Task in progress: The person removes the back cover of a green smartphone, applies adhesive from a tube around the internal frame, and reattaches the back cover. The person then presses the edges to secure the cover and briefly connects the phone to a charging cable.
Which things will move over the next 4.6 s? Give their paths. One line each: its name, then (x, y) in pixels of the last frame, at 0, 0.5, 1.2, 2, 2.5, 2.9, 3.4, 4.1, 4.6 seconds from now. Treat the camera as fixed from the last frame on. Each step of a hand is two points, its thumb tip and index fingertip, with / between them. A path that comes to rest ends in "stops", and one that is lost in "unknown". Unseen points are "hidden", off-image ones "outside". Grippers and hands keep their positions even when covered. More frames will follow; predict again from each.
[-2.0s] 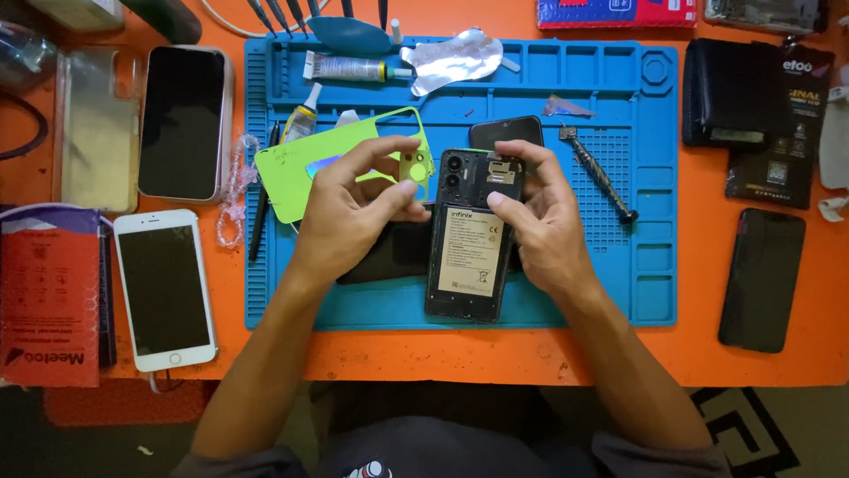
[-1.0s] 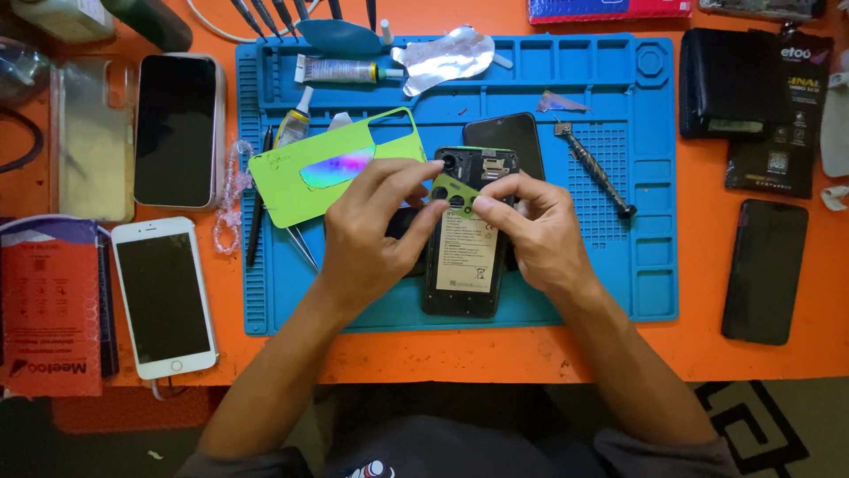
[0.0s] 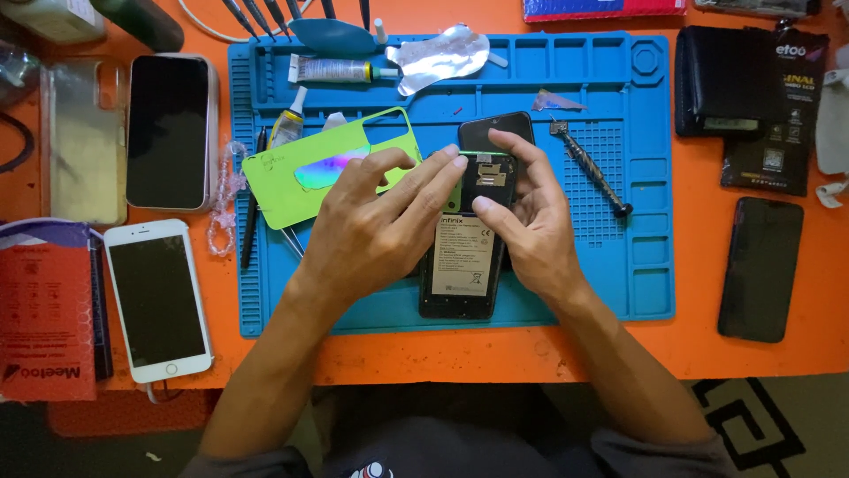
green Infinix smartphone: (467, 235) (466, 237) (468, 243) (473, 260) (480, 240) (478, 232) (484, 226) (468, 227) (467, 238)
green phone back cover: (332, 167) (332, 167) (332, 167) (332, 167) (338, 163) (350, 134) (467, 229) (469, 227) (468, 237)
small green camera lens cover: (451, 194) (452, 194) (448, 193) (446, 208) (458, 183) (466, 161) (464, 153) (456, 159) (445, 173)
left hand: (434, 197)/(464, 161) (439, 195)/(458, 159) (437, 209)/(445, 163) (435, 217)/(441, 173) (372, 186)/(342, 126) (327, 155)/(292, 120) (452, 222)/(440, 161) (459, 213)/(425, 171) (443, 201)/(450, 207)
right hand: (479, 203)/(494, 135) (467, 206)/(489, 149) (459, 208)/(492, 160) (455, 221)/(450, 181) (469, 205)/(487, 146) (521, 166)/(503, 143) (530, 167)/(504, 139) (496, 172)/(479, 161) (496, 170)/(471, 178)

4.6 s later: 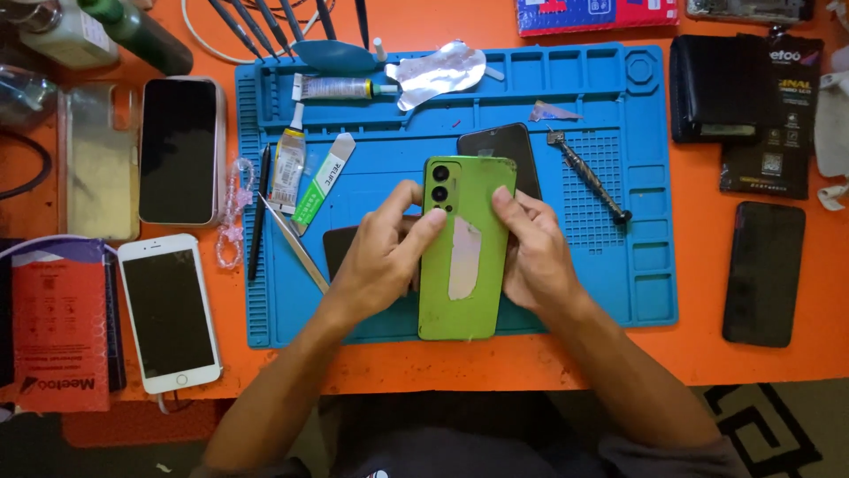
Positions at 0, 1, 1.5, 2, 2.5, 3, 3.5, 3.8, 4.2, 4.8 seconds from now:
green Infinix smartphone: (466, 248) (478, 269) (469, 277) (446, 230) (461, 177) (457, 173) (546, 188) (552, 183) (557, 182) (512, 205)
green phone back cover: (466, 248) (476, 268) (467, 278) (445, 231) (460, 178) (456, 175) hidden hidden hidden hidden
small green camera lens cover: (443, 186) (444, 214) (439, 213) (412, 158) (432, 97) (432, 91) hidden hidden hidden hidden
black phone with red edge: (345, 251) (345, 251) (345, 251) (345, 251) (345, 251) (345, 251) (422, 257) (412, 250) (408, 243) (393, 218)
left hand: (442, 213)/(449, 218) (451, 240)/(467, 219) (448, 228)/(453, 226) (447, 211)/(447, 225) (467, 279)/(452, 242) (441, 246)/(445, 257) (434, 235)/(441, 213) (428, 287)/(438, 213) (434, 280)/(416, 197) (426, 234)/(391, 136)
right hand: (492, 182)/(469, 190) (462, 219)/(472, 216) (463, 219)/(467, 219) (486, 185)/(466, 202) (454, 252)/(457, 188) (477, 209)/(459, 187) (568, 176)/(482, 134) (584, 162)/(494, 128) (588, 164)/(514, 125) (565, 179)/(459, 165)

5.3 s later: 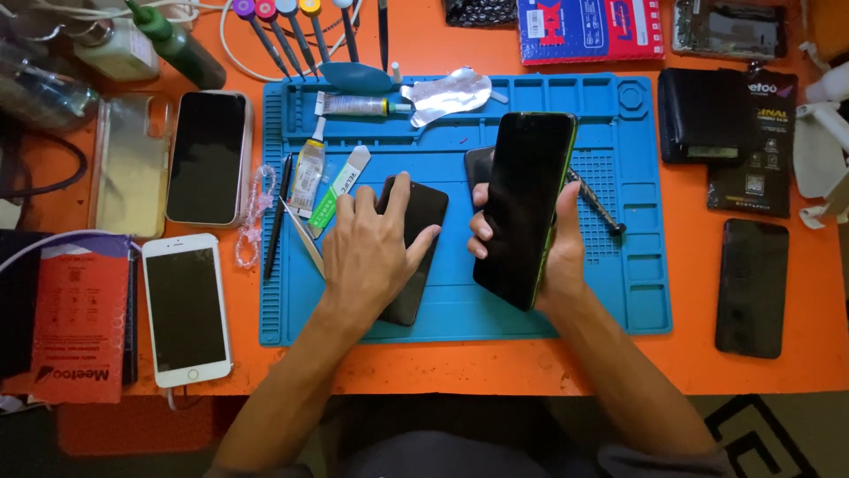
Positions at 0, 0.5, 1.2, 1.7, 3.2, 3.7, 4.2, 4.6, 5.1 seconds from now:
green Infinix smartphone: (524, 210) (475, 232) (473, 243) (479, 246) (359, 268) (58, 315) outside outside outside
green phone back cover: hidden (477, 232) (473, 243) (479, 246) (359, 268) (58, 315) outside outside outside
small green camera lens cover: hidden (461, 170) (446, 189) (447, 197) (313, 219) outside outside outside outside
left hand: (435, 228)/(402, 179) (441, 219)/(446, 218) (441, 227)/(434, 260) (443, 229)/(425, 256) (307, 279)/(282, 247) outside outside outside outside
right hand: (584, 184)/(480, 177) (490, 203)/(488, 182) (463, 230)/(483, 174) (458, 238)/(484, 176) (334, 277)/(371, 153) (30, 332)/(0, 192) outside outside outside

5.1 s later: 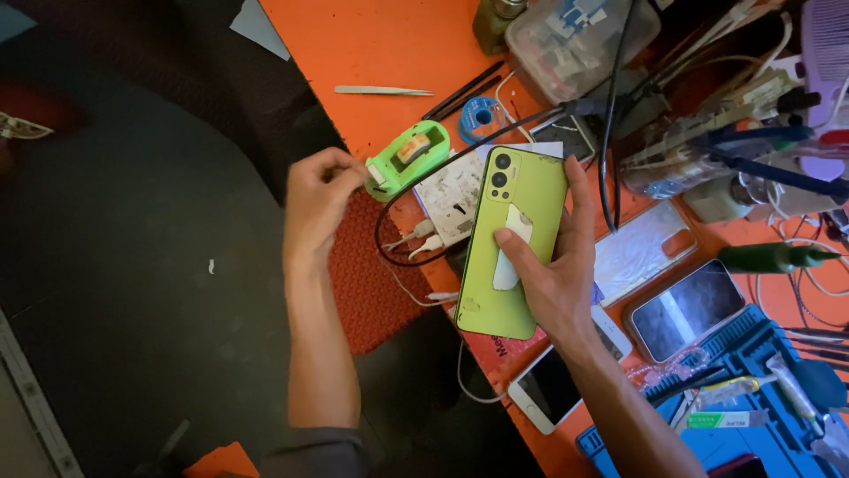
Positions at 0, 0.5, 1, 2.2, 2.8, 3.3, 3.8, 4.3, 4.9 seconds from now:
green Infinix smartphone: (512, 243) (520, 262) (641, 349) outside outside outside outside outside outside
green phone back cover: (512, 243) (520, 262) (641, 349) outside outside outside hidden hidden hidden
small green camera lens cover: (501, 175) (512, 194) (649, 276) outside outside outside hidden hidden hidden
piece of clear tape: (369, 178) (368, 204) (541, 260) outside hidden hidden hidden hidden hidden
left hand: (366, 175)/(371, 172) (363, 206)/(367, 208) (542, 262)/(540, 263) outside outside outside outside outside outside
right hand: (500, 231)/(575, 157) (507, 251)/(587, 178) (627, 338)/(739, 280) outside outside outside outside outside outside

